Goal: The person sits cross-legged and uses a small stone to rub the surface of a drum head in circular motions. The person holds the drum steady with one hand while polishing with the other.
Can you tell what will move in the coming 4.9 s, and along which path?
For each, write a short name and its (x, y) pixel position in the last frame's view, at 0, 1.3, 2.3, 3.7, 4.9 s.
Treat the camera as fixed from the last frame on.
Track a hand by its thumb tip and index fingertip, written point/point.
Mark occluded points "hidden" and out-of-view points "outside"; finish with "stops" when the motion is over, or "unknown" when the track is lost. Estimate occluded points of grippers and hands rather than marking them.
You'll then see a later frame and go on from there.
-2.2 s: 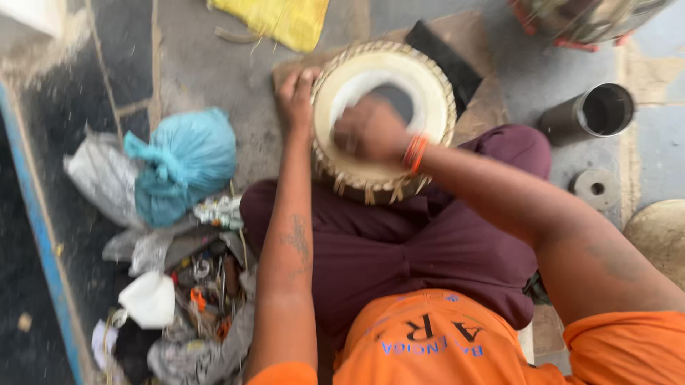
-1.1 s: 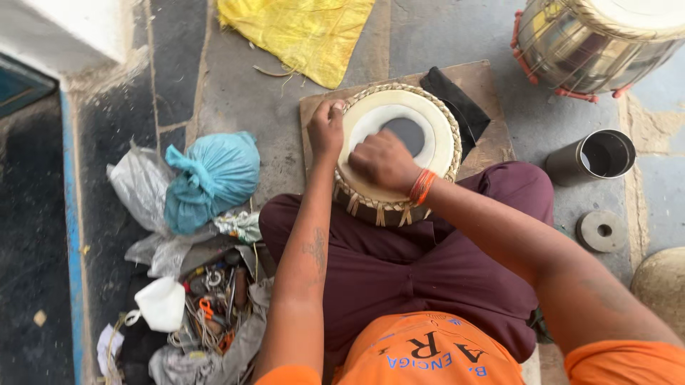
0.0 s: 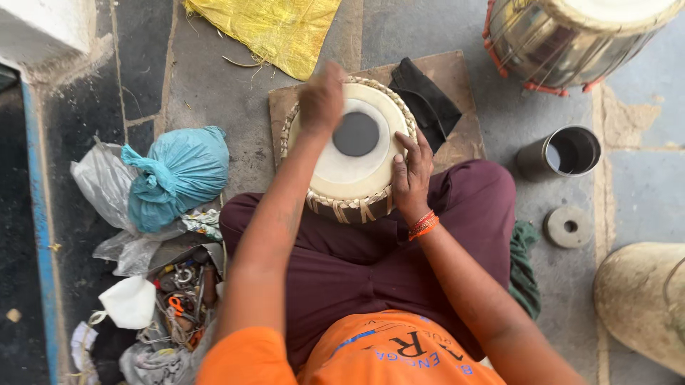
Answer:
left hand: (345, 86)/(345, 89) (350, 133)/(341, 132) (332, 101)/(332, 98) (326, 113)/(319, 108) (339, 104)/(336, 107)
right hand: (400, 158)/(401, 138) (312, 325)/(295, 292) (388, 151)/(384, 130) (385, 151)/(377, 131) (388, 165)/(383, 143)

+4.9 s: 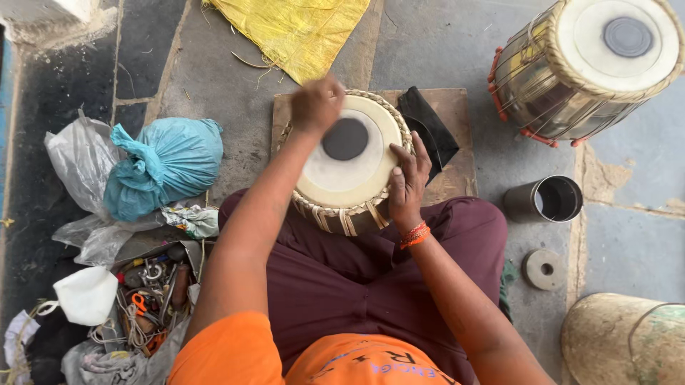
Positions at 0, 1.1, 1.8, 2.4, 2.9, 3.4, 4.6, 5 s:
small dark polishing stone: (331, 94) (332, 86) (357, 82) (370, 97) hidden hidden hidden hidden
left hand: (350, 97)/(346, 99) (360, 91)/(357, 93) (387, 85)/(377, 87) (389, 90)/(383, 90) (392, 99)/(383, 95) (352, 94)/(347, 95) (349, 110)/(340, 104) (362, 97)/(356, 91)
right hand: (394, 163)/(391, 141) (391, 160)/(393, 134) (391, 161)/(398, 126) (391, 161)/(399, 126) (398, 163)/(405, 128) (400, 164)/(406, 132) stops

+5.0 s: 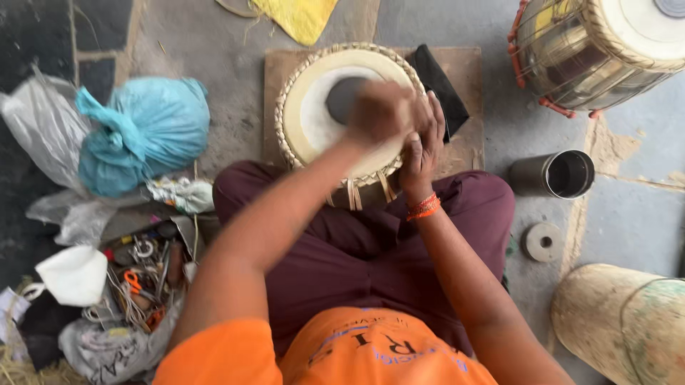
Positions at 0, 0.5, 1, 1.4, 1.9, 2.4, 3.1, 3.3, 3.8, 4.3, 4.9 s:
small dark polishing stone: hidden (382, 44) (405, 89) (423, 125) (418, 109) (403, 51) (401, 56) (403, 58) (410, 62) hidden hidden
left hand: (369, 50)/(362, 43) (393, 33)/(384, 31) (423, 55)/(413, 51) (423, 74)/(415, 68) (406, 128)/(388, 87) (337, 143)/(309, 108) (342, 140)/(334, 110) (340, 137)/(333, 108) (339, 143)/(337, 114) (336, 141)/(335, 112) (332, 146)/(331, 117)
right hand: (419, 136)/(424, 97) (421, 131)/(429, 94) (419, 135)/(432, 100) (428, 132)/(441, 99) (414, 95)/(424, 83) (384, 64)/(387, 60) (374, 67)/(386, 67) (369, 84)/(381, 89) (388, 71)/(398, 75) (389, 73)/(398, 78) (394, 73)/(404, 81)

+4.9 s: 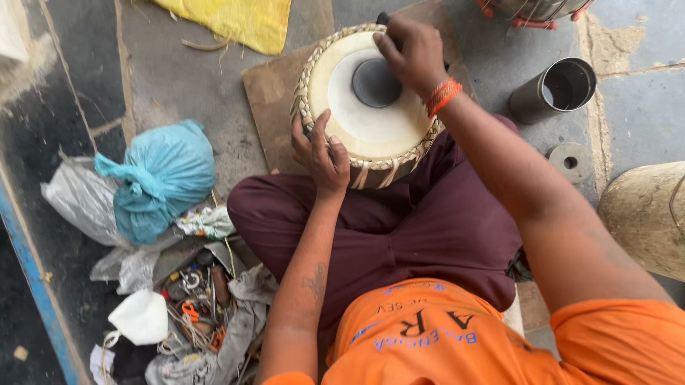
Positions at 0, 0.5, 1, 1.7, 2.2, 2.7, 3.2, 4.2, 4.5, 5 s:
small dark polishing stone: hidden (349, 82) (358, 72) (362, 91) hidden hidden hidden (357, 42) (341, 93) (361, 51)
left hand: (332, 140)/(324, 114) (331, 135)/(323, 109) (333, 134)/(323, 108) (329, 136)/(323, 108) (330, 138)/(324, 110) (329, 137)/(323, 108) (324, 138)/(318, 109) (330, 140)/(324, 111) (311, 143)/(309, 115) (308, 144)/(304, 112)
right hand: (368, 55)/(381, 59) (353, 82)/(367, 77) (353, 69)/(364, 67) (373, 46)/(382, 42) (363, 62)/(376, 61) (351, 80)/(373, 79) (355, 44)/(365, 44) (342, 56)/(356, 57) (337, 69)/(349, 67) (344, 82)/(349, 80)

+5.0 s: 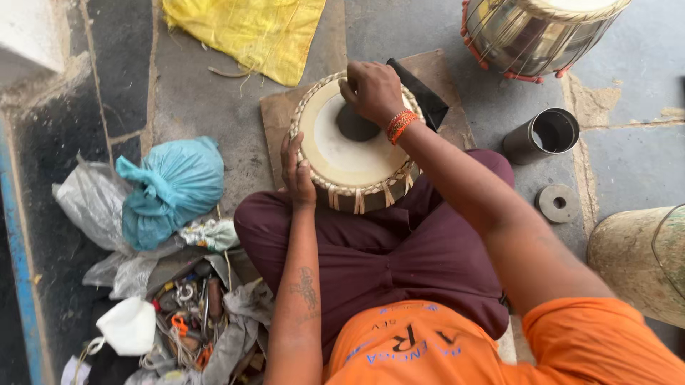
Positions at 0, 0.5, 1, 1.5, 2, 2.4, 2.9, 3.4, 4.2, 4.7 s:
small dark polishing stone: (352, 88) (340, 130) (324, 154) (318, 144) (312, 133) (307, 164) (327, 88) (314, 112) (323, 161) hidden
left hand: (302, 165)/(300, 137) (302, 160)/(301, 134) (336, 179)/(307, 156) (332, 179)/(304, 156) (333, 179)/(303, 156) (332, 182)/(302, 158) stops
right hand: (336, 113)/(340, 111) (348, 133)/(352, 131) (319, 135)/(326, 131) (314, 94)/(322, 94) (304, 131)/(311, 129) (308, 138)/(306, 133) (318, 108)/(322, 106) (315, 110)/(316, 104) (316, 132)/(323, 129) (344, 102)/(350, 101)

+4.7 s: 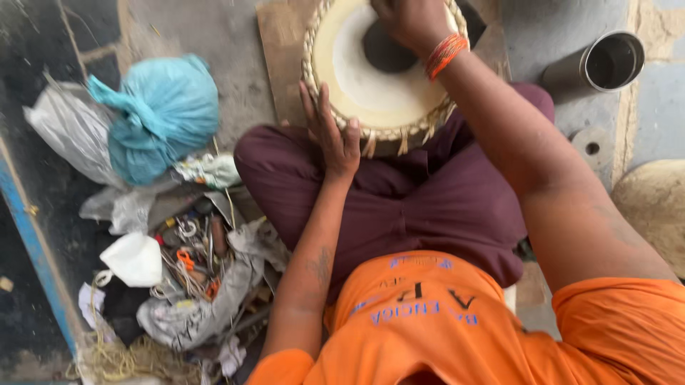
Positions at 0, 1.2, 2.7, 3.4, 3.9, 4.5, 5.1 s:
small dark polishing stone: hidden (372, 37) (358, 72) (365, 19) (344, 77) (352, 7) (357, 1)
right hand: (373, 20)/(381, 18) (367, 37)/(377, 33) (361, 58)/(368, 53) (362, 25)/(366, 23) (349, 47)/(352, 43) (346, 20)/(352, 14) (349, 24)/(353, 20)

